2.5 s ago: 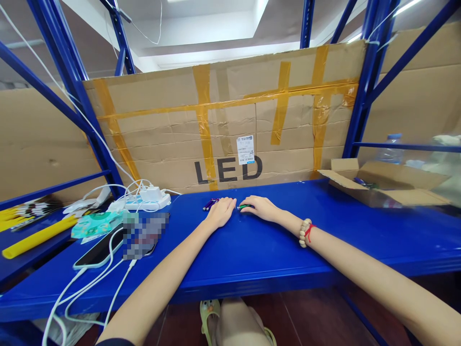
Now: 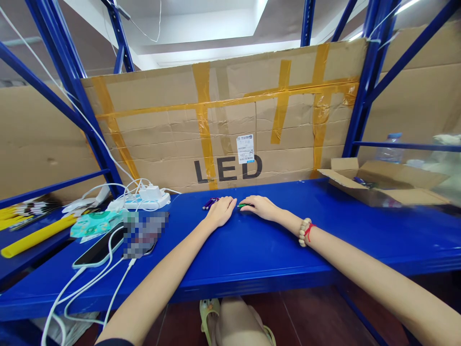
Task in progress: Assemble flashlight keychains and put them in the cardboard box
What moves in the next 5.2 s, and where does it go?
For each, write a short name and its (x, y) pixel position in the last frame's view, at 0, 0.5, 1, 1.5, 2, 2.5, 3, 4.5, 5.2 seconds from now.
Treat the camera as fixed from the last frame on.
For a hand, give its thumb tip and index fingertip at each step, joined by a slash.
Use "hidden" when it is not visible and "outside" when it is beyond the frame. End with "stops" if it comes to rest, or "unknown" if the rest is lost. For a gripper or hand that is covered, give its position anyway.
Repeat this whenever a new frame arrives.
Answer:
green mini flashlight keychain: (246, 205) (245, 205) (237, 208) (227, 205) (224, 204) (236, 207) hidden hidden (274, 199)
bunch of purple and red mini flashlights: (210, 203) (210, 203) (210, 203) (214, 202) (218, 202) (233, 203) (241, 207) (273, 195) (283, 193)
left hand: (236, 200)/(235, 208) (240, 204)/(236, 208) (236, 213)/(230, 215) (227, 209)/(223, 211) (225, 203)/(210, 202) (235, 208)/(229, 204) (241, 212)/(241, 204) (230, 201)/(228, 202) (230, 200)/(230, 201)
right hand: (240, 209)/(237, 207) (242, 209)/(236, 202) (245, 209)/(236, 199) (245, 209)/(238, 206) (242, 209)/(238, 207) (242, 209)/(238, 201) (239, 214)/(235, 202) (278, 195)/(272, 197) (281, 197)/(280, 195)

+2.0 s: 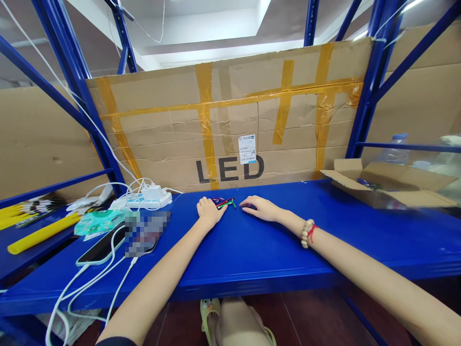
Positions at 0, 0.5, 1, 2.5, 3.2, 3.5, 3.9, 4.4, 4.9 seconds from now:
green mini flashlight keychain: (225, 204) (237, 207) hidden hidden (275, 200) (247, 207) (243, 207) (240, 207) (236, 206)
bunch of purple and red mini flashlights: (219, 202) (234, 203) (242, 207) (274, 195) (285, 194) stops
left hand: (227, 204)/(212, 202) (237, 208)/(230, 204) (242, 212)/(242, 205) (231, 201)/(230, 202) (231, 201)/(231, 201) (243, 208)/(244, 206) (244, 211)/(245, 209) (242, 209)/(240, 208) (241, 206)/(244, 203)
right hand: (243, 209)/(240, 207) (243, 209)/(239, 201) (241, 214)/(237, 202) (280, 196)/(273, 197) (282, 198)/(282, 196) (251, 208)/(250, 206) (252, 207)/(252, 206) (249, 200)/(248, 204) (245, 202)/(239, 204)

